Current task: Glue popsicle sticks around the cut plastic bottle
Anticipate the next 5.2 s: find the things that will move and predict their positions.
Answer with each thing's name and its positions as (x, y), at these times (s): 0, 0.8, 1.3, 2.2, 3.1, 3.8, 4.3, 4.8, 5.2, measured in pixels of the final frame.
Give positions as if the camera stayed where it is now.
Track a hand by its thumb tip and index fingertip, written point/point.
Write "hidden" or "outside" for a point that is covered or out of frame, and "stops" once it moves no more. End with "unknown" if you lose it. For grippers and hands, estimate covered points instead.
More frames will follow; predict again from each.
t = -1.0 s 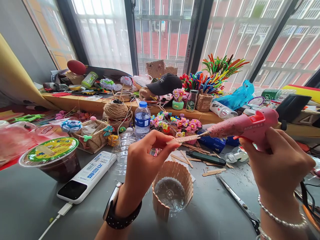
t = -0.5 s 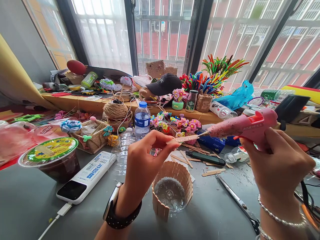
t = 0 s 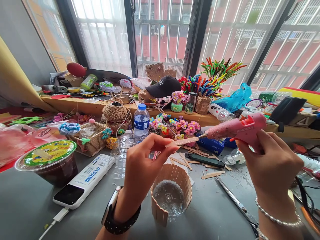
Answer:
pink hot glue gun: (238, 129) (237, 129) (230, 131) (229, 132) (230, 131) (234, 131) (236, 131) (237, 132) (239, 131)
wooden popsicle stick: (186, 141) (189, 145) (190, 147) (190, 149) (189, 148) (188, 147) (187, 146) stops
left hand: (176, 149)/(170, 146) (179, 148)/(178, 146) (179, 149)/(179, 143) (180, 149)/(180, 144) (179, 149)/(179, 143) (178, 148)/(177, 142) stops
right hand: (236, 137)/(249, 145) (231, 138)/(246, 147) (223, 140)/(239, 153) (224, 141)/(232, 147) (226, 141)/(235, 151) (227, 140)/(238, 148) (231, 141)/(243, 154) (233, 140)/(245, 155) (232, 139)/(258, 159)

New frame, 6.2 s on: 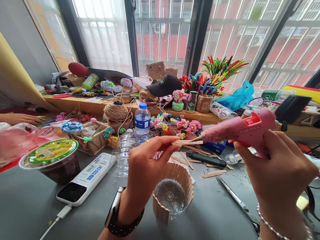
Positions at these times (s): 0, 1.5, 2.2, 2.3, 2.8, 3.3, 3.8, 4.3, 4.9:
pink hot glue gun: (244, 129) (244, 129) (251, 126) (250, 126) (250, 127) (250, 127) (236, 127) (220, 144) (212, 171)
wooden popsicle stick: (189, 143) (187, 142) (188, 140) (187, 140) (188, 139) (186, 139) (186, 136) (180, 140) (179, 143)
left hand: (177, 146)/(177, 140) (177, 146)/(177, 140) (176, 145)/(177, 139) (176, 145)/(177, 140) (176, 145)/(176, 139) (175, 144)/(175, 139) (174, 143)/(174, 139) (170, 143)/(172, 137) (170, 142)/(172, 137)
right hand: (236, 137)/(257, 153) (238, 137)/(261, 155) (240, 136)/(266, 156) (241, 136)/(265, 155) (243, 137)/(265, 155) (242, 136)/(263, 153) (236, 136)/(243, 137) (219, 150)/(226, 155) (214, 169)/(220, 171)

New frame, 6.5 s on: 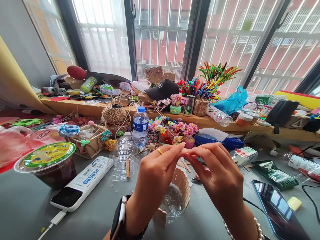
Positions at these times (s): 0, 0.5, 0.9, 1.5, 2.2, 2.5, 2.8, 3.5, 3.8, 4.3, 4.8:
left hand: (181, 153)/(188, 146) (181, 155)/(191, 146) (182, 157)/(192, 147) (184, 160)/(189, 147) (181, 157)/(189, 146) (180, 156)/(186, 145) (181, 156)/(187, 145) (180, 156)/(186, 144) (180, 156)/(187, 143) (181, 155)/(188, 144) (180, 150)/(181, 142)
right hand: (191, 157)/(189, 155) (190, 158)/(188, 154) (191, 157)/(186, 154) (191, 157)/(187, 153) (190, 157)/(186, 153) (189, 157)/(185, 152) (189, 157)/(186, 152) (190, 158)/(185, 151) (189, 158)/(185, 150) (189, 157)/(185, 149) (199, 151)/(198, 148)

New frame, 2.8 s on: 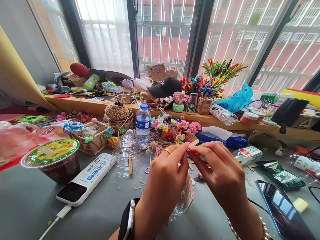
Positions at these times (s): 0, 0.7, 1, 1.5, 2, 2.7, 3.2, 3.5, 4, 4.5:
wooden popsicle stick: (192, 145) (191, 143) (191, 143) (191, 144) (191, 151) (198, 143) (193, 143) (191, 144) (193, 144) (206, 135)
cut plastic bottle covered with popsicle sticks: (184, 198) (184, 198) (184, 198) (184, 198) (184, 198) (184, 198) (184, 198) (184, 198) (184, 198) (177, 191)
left hand: (185, 155)/(192, 144) (185, 154)/(191, 142) (185, 154)/(192, 141) (186, 153)/(193, 142) (185, 148)/(187, 140) (193, 152)/(196, 140) (189, 151)/(193, 140) (187, 149)/(192, 140) (189, 150)/(195, 139) (166, 218)/(172, 196)
right hand: (194, 156)/(191, 150) (195, 156)/(190, 149) (194, 156)/(190, 148) (194, 155)/(190, 148) (204, 149)/(203, 146) (208, 144)/(207, 140) (197, 151)/(197, 147) (195, 152)/(193, 148) (196, 151)/(196, 148) (226, 137)/(226, 134)

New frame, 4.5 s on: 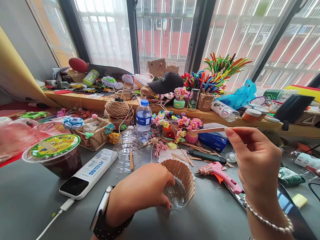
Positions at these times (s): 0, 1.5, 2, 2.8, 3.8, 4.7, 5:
wooden popsicle stick: (208, 131) (191, 182) (187, 184) (186, 184) (186, 184) (187, 181) (185, 180)
cut plastic bottle covered with popsicle sticks: (178, 186) (180, 185) (179, 184) (179, 184) (179, 184) (178, 180) (177, 180)
left hand: (167, 211)/(173, 190) (186, 161)/(181, 168) (187, 176)/(181, 166) (189, 177)/(181, 166) (190, 176)/(180, 166) (190, 171)/(180, 165) (190, 169)/(178, 166)
right hand: (229, 132)/(228, 130) (191, 157)/(195, 162) (188, 158)/(194, 161) (186, 159)/(192, 162) (186, 159)/(191, 162) (185, 157)/(188, 161) (184, 156)/(186, 159)

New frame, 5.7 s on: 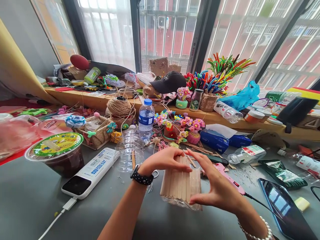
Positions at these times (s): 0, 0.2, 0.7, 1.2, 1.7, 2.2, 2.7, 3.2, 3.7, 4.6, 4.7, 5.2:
wooden popsicle stick: (188, 183) (187, 183) (186, 184) (186, 184) (186, 184) (186, 186) (187, 187) (188, 193) (188, 194) (188, 195) (189, 190) (194, 188)
cut plastic bottle covered with popsicle sticks: (181, 182) (180, 182) (180, 182) (180, 182) (180, 182) (180, 183) (180, 184) (181, 190) (182, 183) (182, 184) (184, 183) (186, 185)
left hand: (193, 171)/(188, 166) (192, 172)/(187, 167) (189, 178)/(189, 164) (189, 179)/(189, 165) (189, 180)/(186, 166) (190, 182)/(186, 167) (191, 183)/(186, 168) (194, 187)/(177, 176) (186, 189)/(187, 189) (187, 189)/(184, 190) (190, 187)/(183, 183) (193, 177)/(189, 176)
right hand: (190, 202)/(189, 152) (190, 202)/(189, 153) (189, 205)/(189, 155) (188, 201)/(187, 156) (187, 200)/(187, 157) (188, 200)/(187, 159) (188, 202)/(187, 159) (192, 205)/(189, 160) (186, 193)/(188, 190) (185, 195)/(184, 187) (188, 194)/(187, 180) unknown

